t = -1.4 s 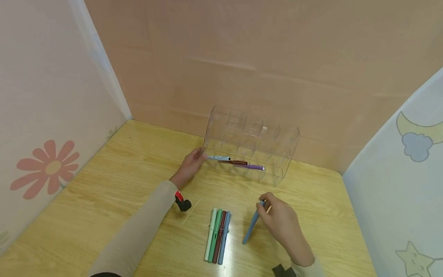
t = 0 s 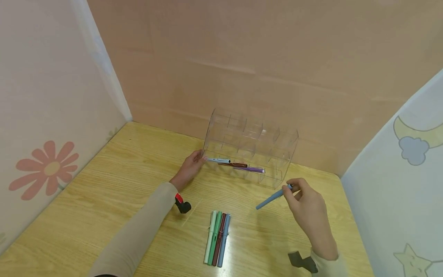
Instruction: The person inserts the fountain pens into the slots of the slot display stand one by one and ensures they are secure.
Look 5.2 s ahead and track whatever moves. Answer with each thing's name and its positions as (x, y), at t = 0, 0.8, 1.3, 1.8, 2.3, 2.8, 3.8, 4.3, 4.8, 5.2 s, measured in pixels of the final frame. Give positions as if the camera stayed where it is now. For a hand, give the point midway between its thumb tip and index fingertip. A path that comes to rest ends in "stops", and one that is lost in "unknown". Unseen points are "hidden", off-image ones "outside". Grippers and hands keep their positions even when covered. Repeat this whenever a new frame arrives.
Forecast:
blue fountain pen: (274, 197) (287, 180) (288, 174) (283, 174) (280, 175) stops
right hand: (290, 187) (307, 178) (308, 175) (301, 176) (295, 176) (293, 176) (298, 177) stops

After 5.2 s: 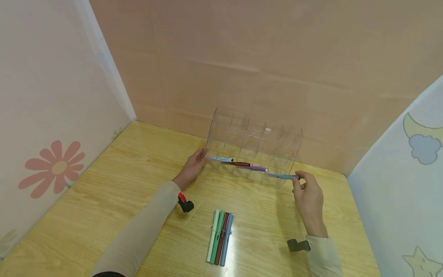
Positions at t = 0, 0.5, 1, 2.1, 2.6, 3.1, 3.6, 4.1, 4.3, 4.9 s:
blue fountain pen: (226, 239) (226, 239) (226, 239) (226, 239) (226, 239) (226, 239) (227, 239) (234, 241) (235, 241) (240, 242)
right hand: (301, 178) (301, 178) (302, 178) (287, 193) (251, 208) (233, 219) (230, 222) (232, 223) (232, 223) (237, 221)

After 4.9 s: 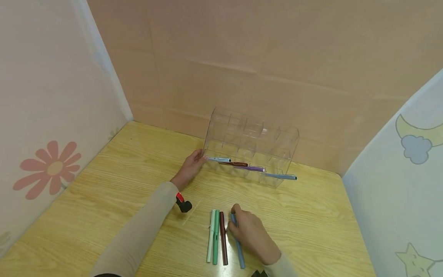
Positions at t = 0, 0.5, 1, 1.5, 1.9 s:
blue fountain pen: (238, 242) (245, 226) (245, 217) (244, 206) (246, 191)
right hand: (235, 221) (246, 207) (249, 201) (252, 194) (256, 183)

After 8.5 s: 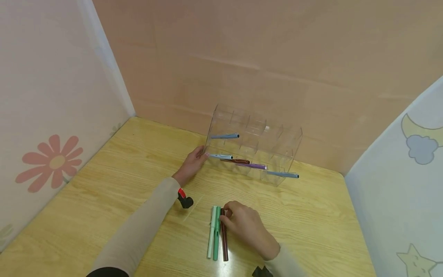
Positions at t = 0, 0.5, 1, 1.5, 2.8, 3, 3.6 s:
dark red fountain pen: (224, 235) (225, 235) (233, 233) (239, 228) (246, 203) (249, 196) (258, 174)
right hand: (225, 217) (226, 220) (228, 220) (236, 214) (250, 198) (254, 193) (268, 172)

